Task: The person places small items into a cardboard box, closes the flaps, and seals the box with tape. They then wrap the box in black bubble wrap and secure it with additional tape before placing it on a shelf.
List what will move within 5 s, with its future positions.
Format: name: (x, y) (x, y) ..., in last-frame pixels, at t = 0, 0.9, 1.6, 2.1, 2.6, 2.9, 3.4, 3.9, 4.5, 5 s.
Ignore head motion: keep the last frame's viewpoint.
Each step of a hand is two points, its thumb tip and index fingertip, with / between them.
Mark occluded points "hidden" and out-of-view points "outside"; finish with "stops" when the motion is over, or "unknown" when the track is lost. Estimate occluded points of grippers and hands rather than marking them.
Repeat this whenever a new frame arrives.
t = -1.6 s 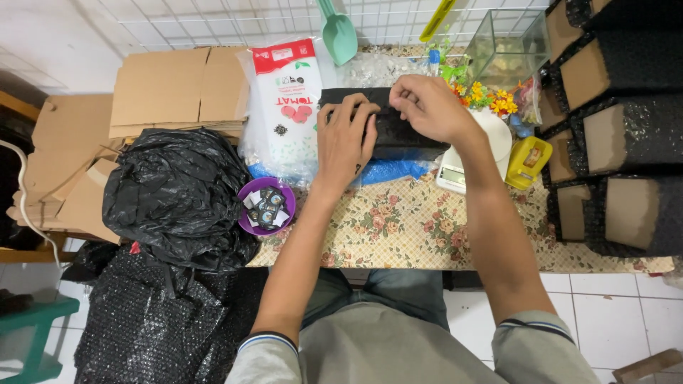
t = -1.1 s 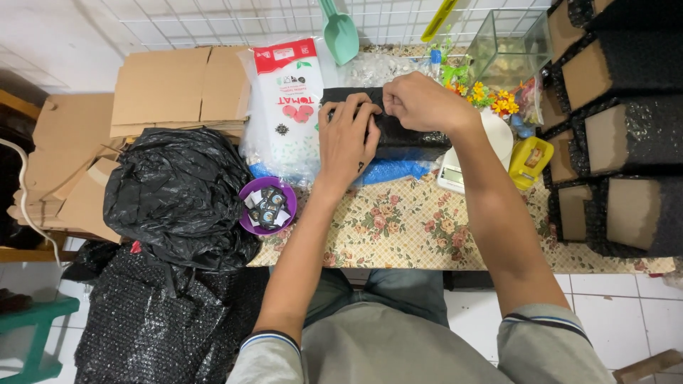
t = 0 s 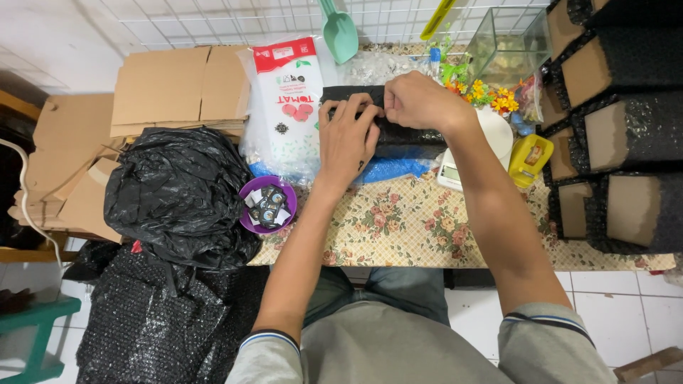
box wrapped in black bubble wrap: (384, 122) (382, 118) (385, 118) (404, 119) (454, 132) (476, 123) (545, 107) (615, 104) outside outside
left hand: (373, 117)/(378, 118) (371, 114)/(376, 106) (368, 158)/(358, 106) (391, 157)/(361, 98) (424, 189)/(408, 109) (441, 173)/(412, 105) (508, 145)/(482, 126) (578, 154)/(542, 84) outside/(655, 11) outside/(644, 3)
right hand: (391, 116)/(398, 114) (383, 130)/(387, 105) (404, 168)/(447, 106) (429, 176)/(477, 116) (508, 176)/(542, 142) (573, 179)/(609, 125) (574, 178)/(600, 135) (660, 163)/outside outside outside

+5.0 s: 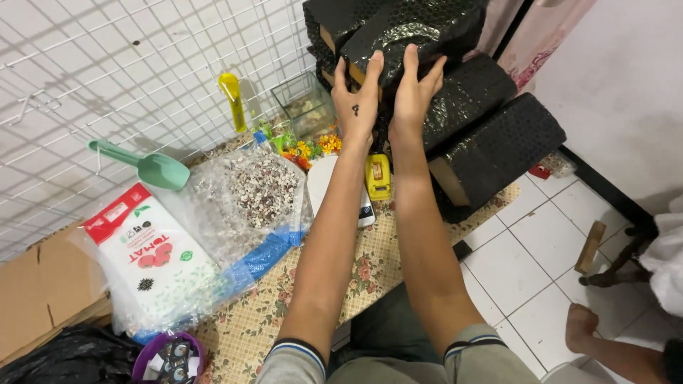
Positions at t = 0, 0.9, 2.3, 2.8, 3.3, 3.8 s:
left hand: (378, 56)/(342, 57) (384, 51)/(348, 48) (323, 130)/(327, 117) (208, 230)/(213, 218) (183, 258)/(162, 252) (199, 262)/(161, 250)
right hand: (413, 48)/(446, 57) (423, 43)/(465, 51) (379, 116)/(378, 104) (247, 214)/(238, 213) (197, 247)/(185, 245) (204, 248)/(192, 234)

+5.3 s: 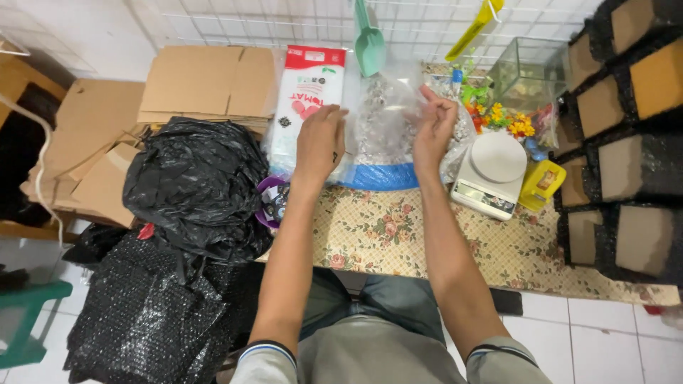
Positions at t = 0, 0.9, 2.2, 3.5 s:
clear plastic bag: (386, 112) (368, 110) (395, 108) (408, 115)
left hand: (343, 122)/(349, 112) (339, 80)/(339, 78) (380, 98)/(367, 74) (366, 98)/(358, 91)
right hand: (436, 102)/(432, 104) (356, 162)/(359, 154) (425, 103)/(416, 93) (453, 102)/(469, 86)

